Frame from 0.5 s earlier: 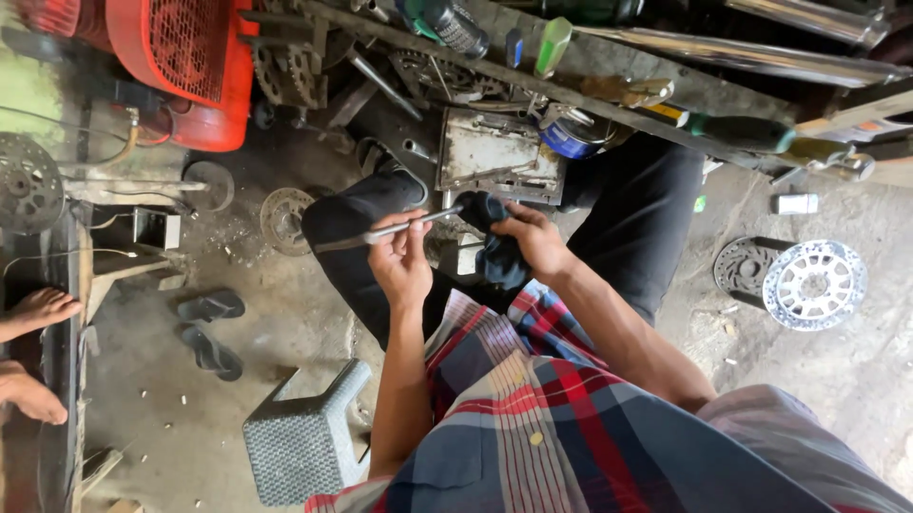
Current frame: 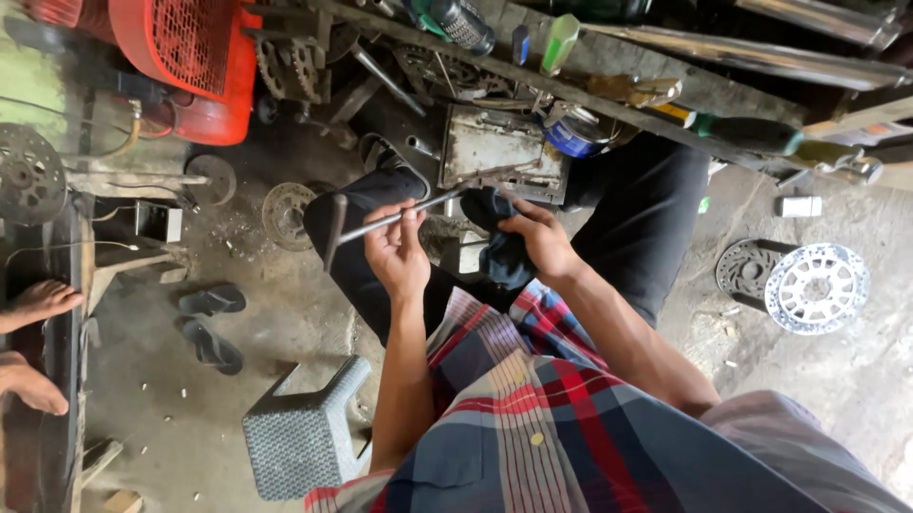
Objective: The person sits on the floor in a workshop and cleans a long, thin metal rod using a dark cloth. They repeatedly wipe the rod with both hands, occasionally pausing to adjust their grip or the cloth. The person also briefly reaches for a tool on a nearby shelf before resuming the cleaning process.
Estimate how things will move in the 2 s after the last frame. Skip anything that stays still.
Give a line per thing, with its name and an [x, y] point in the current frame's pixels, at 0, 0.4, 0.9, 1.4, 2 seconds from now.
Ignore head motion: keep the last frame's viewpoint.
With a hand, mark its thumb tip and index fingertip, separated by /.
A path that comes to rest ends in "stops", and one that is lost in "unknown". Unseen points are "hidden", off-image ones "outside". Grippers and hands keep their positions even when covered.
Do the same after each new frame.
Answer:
dark cloth: [496, 237] [475, 220] [477, 217] [460, 226] [471, 239]
left hand: [409, 214]/[398, 209] [419, 219]/[409, 212] [426, 222]/[418, 213] stops
right hand: [506, 223]/[492, 204] [486, 242]/[467, 201] [484, 234]/[471, 194] [462, 244]/[455, 195] [464, 253]/[466, 227]

